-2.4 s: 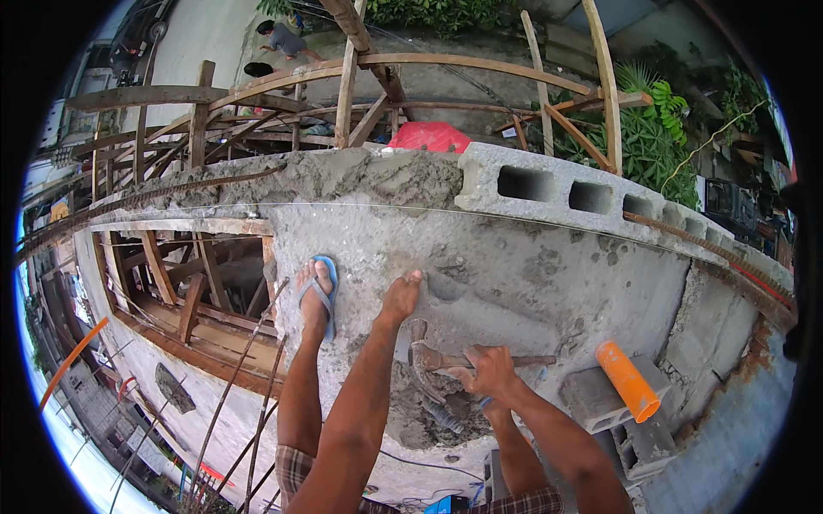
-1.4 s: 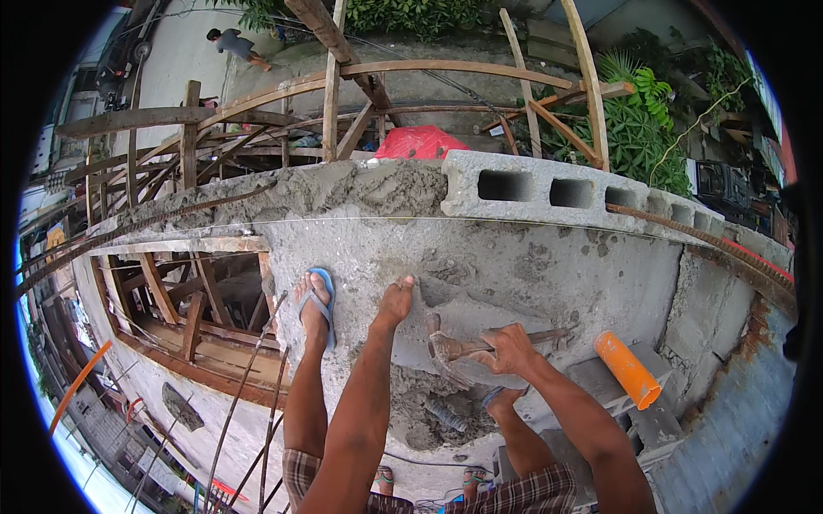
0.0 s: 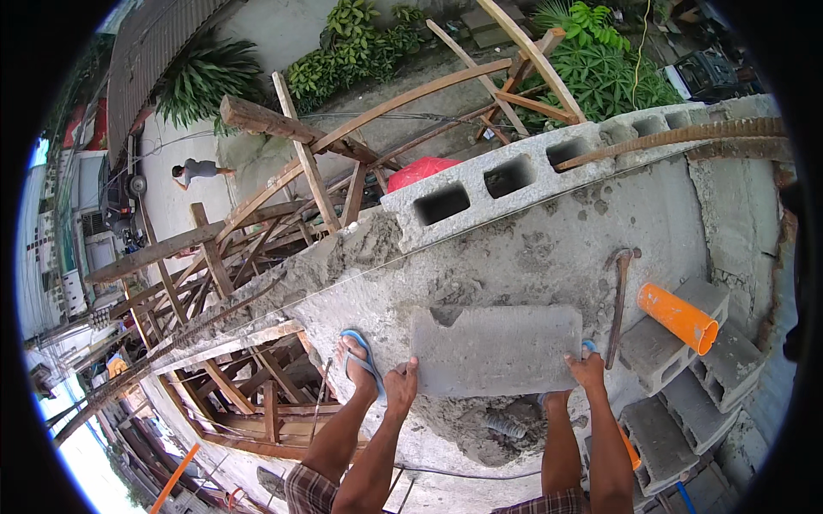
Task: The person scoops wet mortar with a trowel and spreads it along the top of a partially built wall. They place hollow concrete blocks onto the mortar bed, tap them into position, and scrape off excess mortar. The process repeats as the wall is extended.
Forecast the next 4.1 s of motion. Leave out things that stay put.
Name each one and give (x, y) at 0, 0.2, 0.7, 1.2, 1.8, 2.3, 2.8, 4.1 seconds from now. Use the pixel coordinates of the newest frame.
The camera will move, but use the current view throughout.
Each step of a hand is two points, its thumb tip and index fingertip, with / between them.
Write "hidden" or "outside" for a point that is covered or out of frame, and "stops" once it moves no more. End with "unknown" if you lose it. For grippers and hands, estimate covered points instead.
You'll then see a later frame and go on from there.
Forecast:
gray hollow concrete block: (495, 350) (494, 338) (503, 312) (467, 376) hidden hidden hidden (217, 319)
left hand: (417, 357)/(411, 369) (408, 332)/(398, 349) (438, 338)/(416, 328) (410, 432)/(395, 419) unknown
right hand: (566, 354)/(577, 354) (579, 330)/(589, 337) (577, 329)/(587, 312) (594, 367)/(601, 352) unknown

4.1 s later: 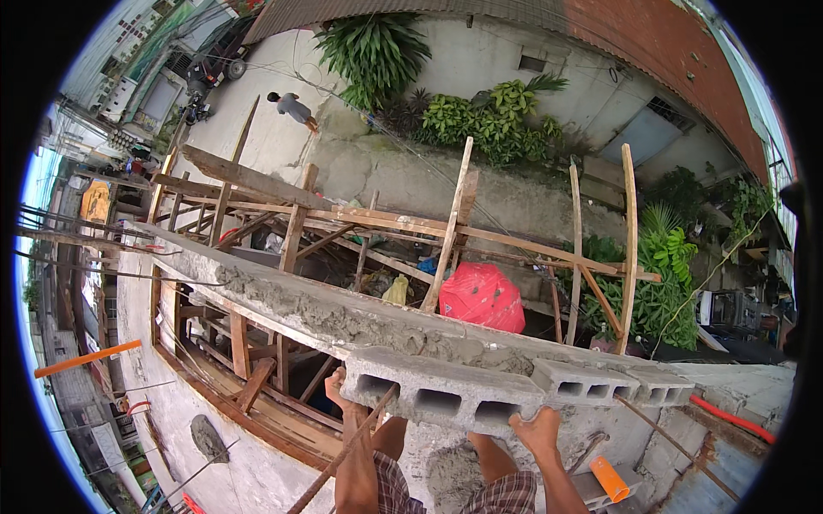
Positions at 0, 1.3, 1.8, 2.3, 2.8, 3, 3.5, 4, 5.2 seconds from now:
gray hollow concrete block: (444, 389) (449, 369) (461, 364) stops
left hand: (333, 374)/(343, 371) (369, 359)/(368, 366) (382, 351)/(391, 349) (406, 364)/(399, 364) (405, 362)/(410, 357) (403, 364)/(400, 358) (409, 368)/(397, 361) (410, 369)/(397, 363) (497, 407)/(490, 390)
right hand: (517, 416)/(526, 416) (512, 389)/(518, 385) (514, 386)/(522, 388) (514, 389)/(522, 391) (519, 387)/(527, 385) (516, 385)/(525, 382) (517, 387)/(525, 389) (516, 384)/(525, 384) (540, 498)/(541, 495)

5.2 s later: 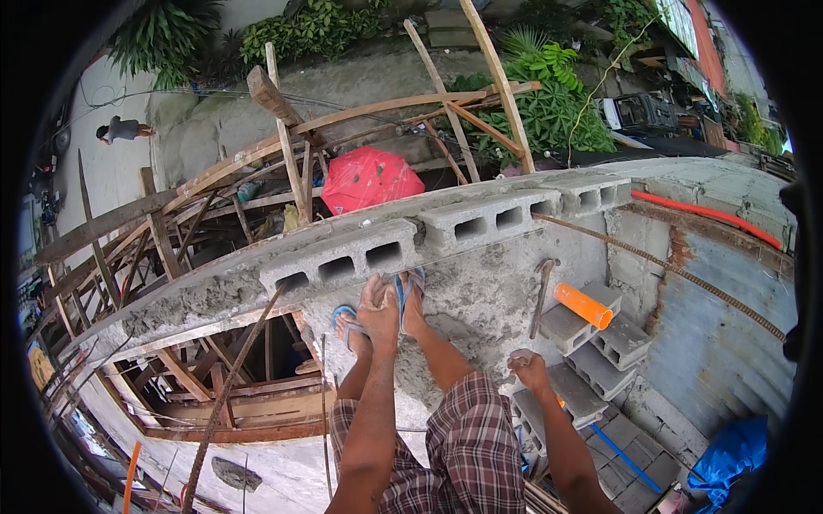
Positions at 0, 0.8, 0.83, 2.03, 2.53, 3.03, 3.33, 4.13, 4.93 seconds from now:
pointed mason's trowel: hidden (466, 376) (464, 374) (345, 321) (426, 309) (423, 309) (454, 254) (458, 219) (462, 285)
left hand: (391, 290)/(372, 276) (459, 388)/(450, 367) (462, 389)/(451, 367) (347, 361)/(337, 360) (343, 358)/(344, 353) (310, 315)/(334, 297) (311, 303)/(337, 288) (272, 319)/(293, 301) (325, 312)/(345, 304)
right hand: (512, 363)/(511, 358) (539, 293)/(543, 292) (538, 290)/(543, 289) (360, 344)/(364, 343) (432, 328)/(433, 325) (440, 328)/(440, 321) (412, 270)/(420, 251) (421, 228)/(424, 213) (435, 288)/(438, 268)

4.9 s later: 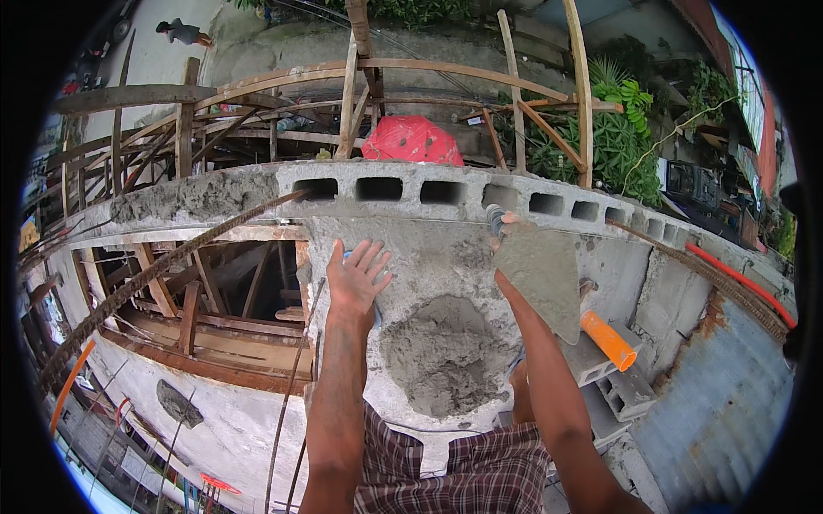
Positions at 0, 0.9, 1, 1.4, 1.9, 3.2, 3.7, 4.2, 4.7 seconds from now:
pointed mason's trowel: (527, 261) (487, 371) (491, 354) (514, 354) (476, 362) (580, 253) (573, 282) (610, 314) (626, 244)
left hand: (343, 243)/(367, 245) (451, 362)/(430, 348) (451, 360)/(432, 347) (459, 363)/(440, 350) (441, 343)/(427, 336) (435, 303)/(437, 297) (465, 207)/(443, 186) (506, 200)/(494, 172) (511, 200)/(510, 180)
right hand: (493, 255)/(505, 232) (489, 380)/(493, 367) (479, 382)/(485, 373) (505, 373)/(516, 362) (481, 383)/(482, 369) (533, 275)/(539, 278) (521, 320)/(533, 315) (565, 326)/(577, 314) (583, 237)/(587, 232)

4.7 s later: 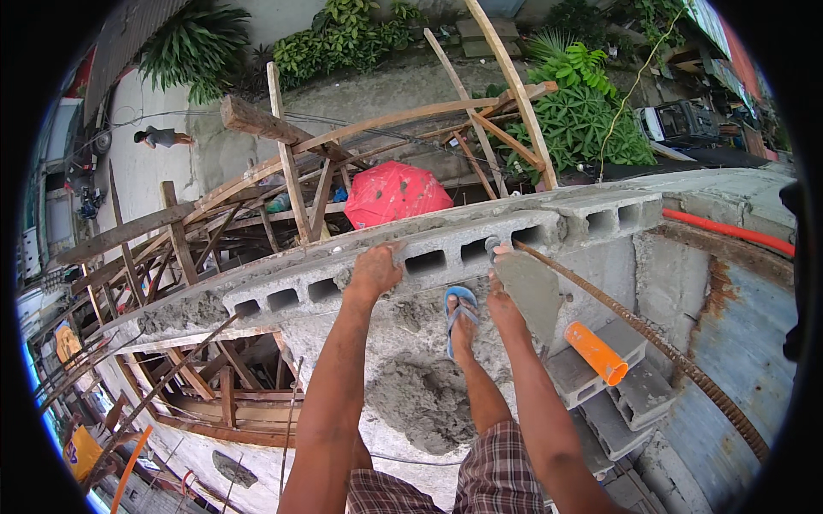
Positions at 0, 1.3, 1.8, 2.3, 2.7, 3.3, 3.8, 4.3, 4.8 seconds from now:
pointed mason's trowel: (521, 280) (483, 366) (454, 402) (473, 400) (485, 399) stops
small gray concrete chip: hidden hidden hidden hidden (499, 298) (524, 342) (483, 179) (476, 200) (471, 208)
left hand: (401, 267)/(398, 245) (432, 315)/(429, 301) (422, 415)/(410, 399) (447, 422)/(440, 406) (442, 428)/(440, 404) (449, 406)/(441, 387) (451, 355)/(445, 331) (467, 288)/(438, 246) (475, 287)/(440, 243)
right hand: (489, 277)/(496, 268) (498, 400)/(501, 379) (473, 422)/(471, 411) (481, 415)/(485, 404) (492, 308)/(501, 294) (517, 353)/(524, 340) (482, 195)/(481, 176) (489, 210)/(482, 205) (486, 216)/(473, 211)

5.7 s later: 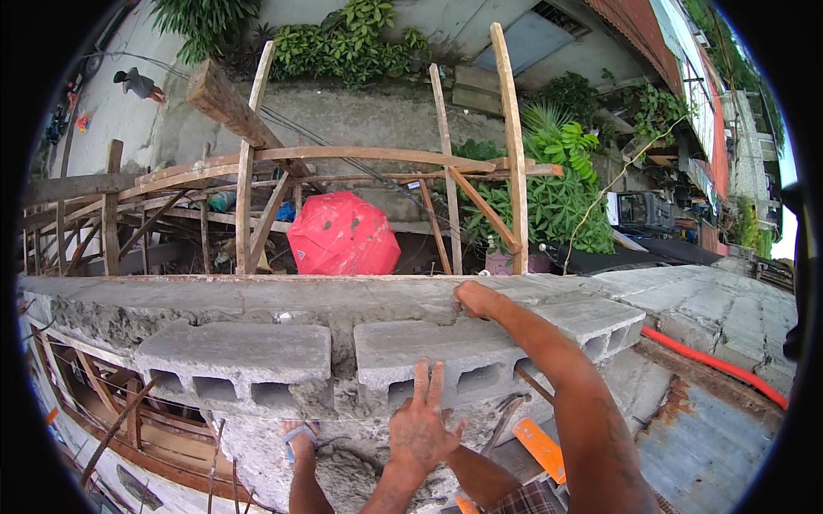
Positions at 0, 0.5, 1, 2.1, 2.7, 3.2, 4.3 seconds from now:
pointed mason's trowel: (427, 487) (427, 487) (427, 487) (427, 487) (427, 487) (423, 486) (380, 457)
left hand: (464, 426)/(438, 366) (463, 424)/(438, 369) (445, 418)/(434, 367) (410, 451)/(414, 439) outside/(414, 495) outside outside
right hand: (471, 307)/(461, 304) (468, 309)/(460, 308) (470, 308)/(456, 309) (412, 495)/(409, 483) (495, 438)/(504, 435) (413, 491)/(422, 482) (420, 440)/(409, 427)

